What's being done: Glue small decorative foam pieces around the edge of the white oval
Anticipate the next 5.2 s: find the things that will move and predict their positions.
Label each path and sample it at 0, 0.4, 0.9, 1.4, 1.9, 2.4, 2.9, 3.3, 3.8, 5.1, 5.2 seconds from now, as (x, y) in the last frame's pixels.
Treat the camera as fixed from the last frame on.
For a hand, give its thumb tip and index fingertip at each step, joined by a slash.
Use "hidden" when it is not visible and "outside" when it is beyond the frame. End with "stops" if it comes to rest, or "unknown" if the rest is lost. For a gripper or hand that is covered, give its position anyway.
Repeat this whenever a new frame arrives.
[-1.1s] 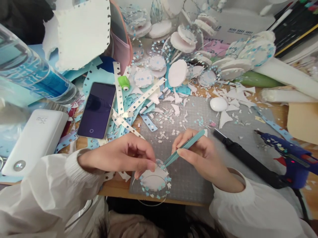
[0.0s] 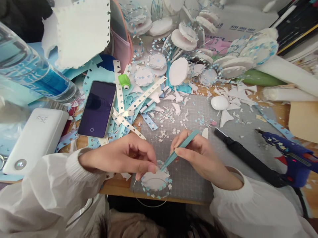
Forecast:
teal tweezers: (180, 149) (180, 150) (185, 147) (207, 124) (195, 136) (183, 144) (179, 149) (216, 138) (216, 122) (240, 131) (232, 135)
left hand: (156, 172)/(154, 176) (157, 172)/(154, 176) (156, 172)/(152, 176) (158, 164)/(152, 169) (154, 137)/(155, 132) (156, 148)/(149, 147) (149, 151)/(142, 152) (133, 144)/(127, 148) (144, 129)/(139, 120) (134, 138)/(134, 152) (138, 167)/(143, 157)
right hand: (176, 149)/(177, 151) (177, 150)/(178, 151) (181, 147)/(182, 149) (203, 123)/(203, 126) (190, 142)/(192, 135) (175, 149)/(180, 146) (172, 156)/(178, 152) (200, 141)/(207, 137) (207, 121)/(210, 121) (229, 126)/(227, 123) (224, 132)/(220, 128)

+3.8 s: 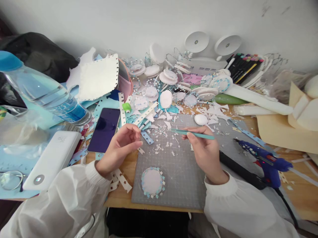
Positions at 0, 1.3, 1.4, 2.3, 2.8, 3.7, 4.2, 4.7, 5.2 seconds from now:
teal tweezers: (194, 134) (214, 140) (210, 144) (212, 144) (204, 143) (204, 144) (206, 143) (208, 143) (191, 132)
tiny light blue foam piece: hidden hidden hidden hidden hidden hidden hidden (189, 133) (167, 132)
left hand: (143, 142)/(140, 135) (137, 149)/(136, 160) (140, 170)/(143, 164) (156, 158)/(161, 143) (150, 138)/(152, 143) (149, 140)/(151, 145) (149, 139)/(151, 146) (149, 139)/(151, 146) (151, 141)/(154, 142)
right hand: (188, 134)/(190, 134) (206, 137)/(205, 135) (204, 141)/(201, 139) (205, 142)/(203, 141) (199, 142)/(198, 142) (199, 142)/(198, 143) (201, 142)/(200, 139) (204, 141)/(203, 140) (186, 131)/(186, 133)

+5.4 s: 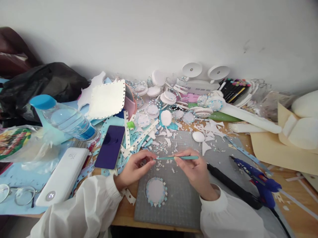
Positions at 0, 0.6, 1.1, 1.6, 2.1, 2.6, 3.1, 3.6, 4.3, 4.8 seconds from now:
teal tweezers: (179, 158) (181, 159) (180, 160) (181, 159) (183, 157) (184, 155) (179, 158) (189, 179) (148, 212) (126, 215)
blue hot glue gun: (259, 178) (259, 178) (259, 178) (259, 178) (259, 178) (259, 178) (259, 178) (259, 178) (259, 178) (231, 170)
left hand: (155, 160)/(157, 159) (155, 161)/(156, 164) (155, 161)/(158, 164) (155, 162)/(158, 164) (155, 162)/(158, 164) (155, 161)/(157, 163) (157, 163)/(159, 166) (159, 162)/(161, 169) (155, 192)/(154, 208) (136, 195)/(132, 213)
right hand: (176, 157)/(176, 158) (179, 159)/(179, 159) (177, 161)/(177, 161) (178, 159)/(178, 159) (179, 158)/(177, 155) (181, 158)/(181, 155) (176, 159)/(175, 159) (179, 169)/(176, 170) (207, 208)/(202, 203) unknown

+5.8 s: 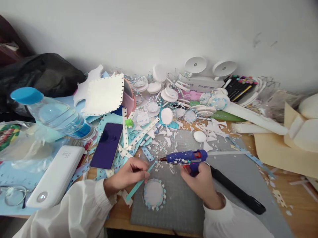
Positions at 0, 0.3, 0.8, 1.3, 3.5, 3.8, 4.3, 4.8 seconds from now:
teal tweezers: (141, 181) (142, 181) (142, 182) (142, 182) (131, 221) (157, 236) (191, 193) (194, 160)
white foam oval with decorated wire rings: (154, 193) (154, 193) (154, 193) (154, 193) (154, 193) (154, 193) (154, 193) (161, 181)
blue hot glue gun: (188, 159) (189, 162) (188, 163) (188, 163) (267, 184) stops
tiny light blue foam piece: (157, 161) (158, 163) (157, 165) (157, 165) hidden hidden hidden (172, 168)
left hand: (150, 174)/(143, 185) (150, 176)/(141, 186) (151, 177)/(143, 187) (151, 177)/(143, 186) (137, 197)/(139, 212) (161, 209)/(164, 227) (166, 206)/(162, 194) (164, 200)/(169, 172)
right hand: (181, 164)/(188, 174) (183, 167)/(190, 178) (183, 167)/(190, 179) (184, 167)/(190, 178) (269, 206)/(276, 207) outside (181, 185)/(178, 187) (188, 160)/(189, 161)

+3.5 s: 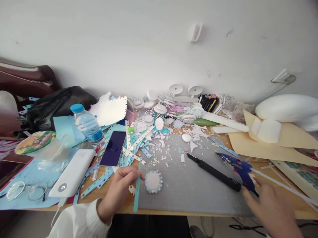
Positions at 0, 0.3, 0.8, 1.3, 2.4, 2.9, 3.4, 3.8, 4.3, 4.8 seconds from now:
teal tweezers: (138, 187) (155, 191) (176, 161) (179, 146) (177, 150) (176, 151) (176, 151) (178, 155) (177, 153) (175, 152)
white foam oval with decorated wire rings: (153, 181) (153, 181) (153, 181) (159, 171) (159, 174) (159, 175) stops
tiny light blue foam piece: hidden hidden hidden (165, 154) (163, 158) (162, 158) (162, 159) (162, 160) (162, 159) (164, 162)
left hand: (141, 170)/(143, 183) (157, 173)/(160, 186) (160, 172)/(158, 168) (162, 183)/(164, 161) (161, 190)/(163, 160) stops
right hand: (245, 183)/(252, 184) (204, 207)/(196, 194) (170, 160)/(167, 157) (175, 147)/(176, 148) (175, 150)/(175, 150) (173, 152)/(174, 152) (173, 153)/(173, 152) (173, 158)/(172, 155) (173, 156)/(173, 153) (172, 153)/(173, 154)

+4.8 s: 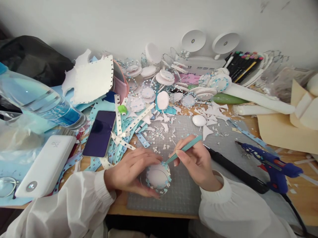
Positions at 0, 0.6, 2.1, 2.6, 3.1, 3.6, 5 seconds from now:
teal tweezers: (184, 149) (175, 151) (205, 133) (204, 133) (205, 131) (193, 132) (188, 137)
white foam oval with decorated wire rings: (158, 177) (158, 180) (152, 182) stops
left hand: (159, 196)/(163, 165) (159, 204)/(163, 167) (112, 127)/(92, 117) (112, 126)/(89, 116) (112, 127)/(95, 120) (151, 212)/(168, 168) (137, 139)/(141, 148)
right hand: (178, 151)/(179, 152) (174, 149)/(175, 152) (199, 131)/(201, 133) (198, 131)/(199, 133) (199, 129)/(201, 132) (186, 134)/(187, 134) (181, 138)/(183, 140)

